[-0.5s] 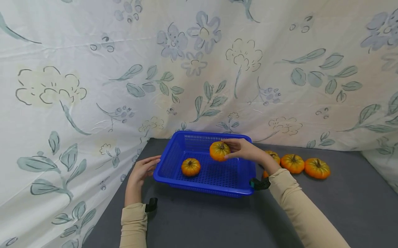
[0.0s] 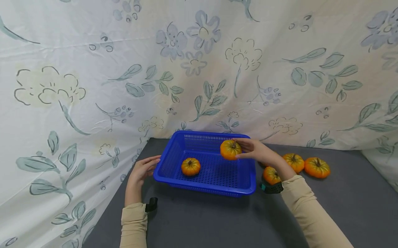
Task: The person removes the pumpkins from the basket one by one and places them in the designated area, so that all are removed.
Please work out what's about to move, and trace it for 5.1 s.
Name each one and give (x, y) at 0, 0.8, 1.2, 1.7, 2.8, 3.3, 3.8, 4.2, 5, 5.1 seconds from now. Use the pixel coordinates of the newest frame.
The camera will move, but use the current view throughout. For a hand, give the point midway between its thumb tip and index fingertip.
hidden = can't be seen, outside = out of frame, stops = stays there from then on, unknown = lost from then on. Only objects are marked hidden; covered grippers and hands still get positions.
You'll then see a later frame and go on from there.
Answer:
small orange pumpkin: (231, 149) (253, 151) (265, 156) (284, 165) (296, 178) stops
right hand: (236, 148) (260, 150) (274, 155) (294, 164) (305, 176) (302, 173) (301, 164) (292, 157) (265, 145) (261, 144)

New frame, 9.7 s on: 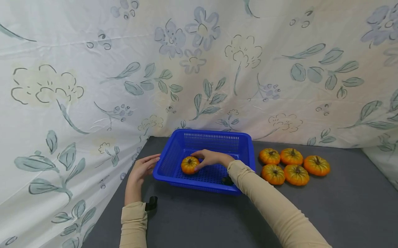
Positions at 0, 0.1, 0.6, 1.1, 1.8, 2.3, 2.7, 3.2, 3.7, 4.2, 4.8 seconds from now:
small orange pumpkin: (190, 165) (190, 165) (190, 168) (190, 171) (190, 167) (191, 162) (196, 156) (204, 151) (215, 149) (235, 146) (256, 147)
right hand: (194, 162) (194, 162) (194, 165) (194, 167) (193, 165) (196, 160) (201, 155) (210, 151) (222, 148) (242, 145) (265, 147)

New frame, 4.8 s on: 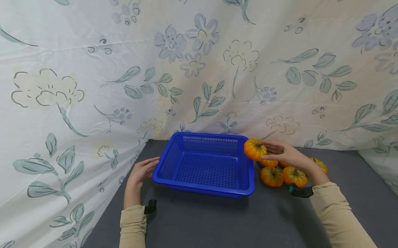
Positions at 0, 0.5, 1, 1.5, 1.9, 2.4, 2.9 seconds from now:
small orange pumpkin: (255, 149) (273, 155) (295, 163) (307, 171) (316, 177) (321, 182) (321, 185)
right hand: (263, 149) (283, 154) (305, 162) unknown

